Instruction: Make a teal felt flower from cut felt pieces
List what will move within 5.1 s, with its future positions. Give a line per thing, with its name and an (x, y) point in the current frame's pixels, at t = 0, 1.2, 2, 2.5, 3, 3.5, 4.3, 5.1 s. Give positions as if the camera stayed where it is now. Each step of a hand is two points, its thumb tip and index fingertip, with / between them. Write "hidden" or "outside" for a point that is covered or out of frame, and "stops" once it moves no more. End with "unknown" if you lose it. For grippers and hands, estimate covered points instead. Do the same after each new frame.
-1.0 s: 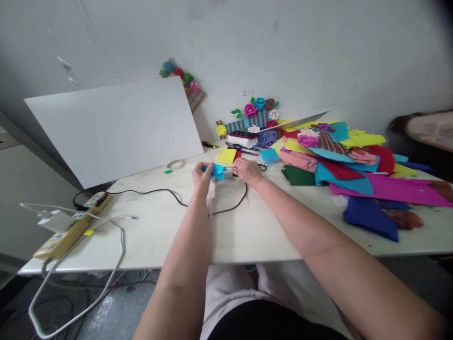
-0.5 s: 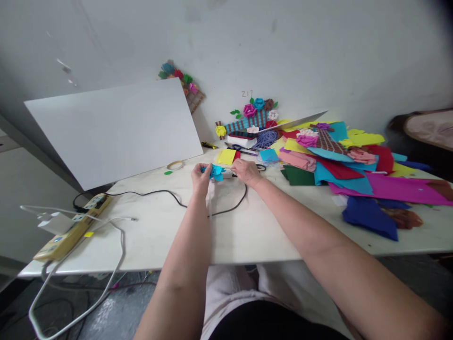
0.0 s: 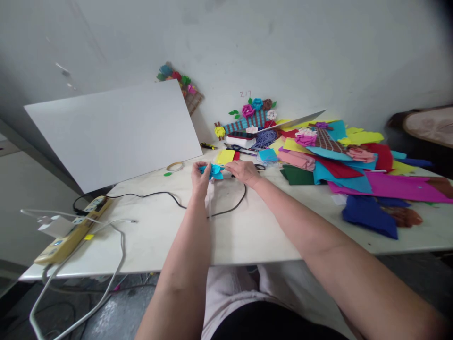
left hand: (210, 164)/(205, 164) (218, 168)/(215, 165) (218, 167)/(215, 168) (217, 168)/(215, 168) (212, 167)/(211, 167) stops

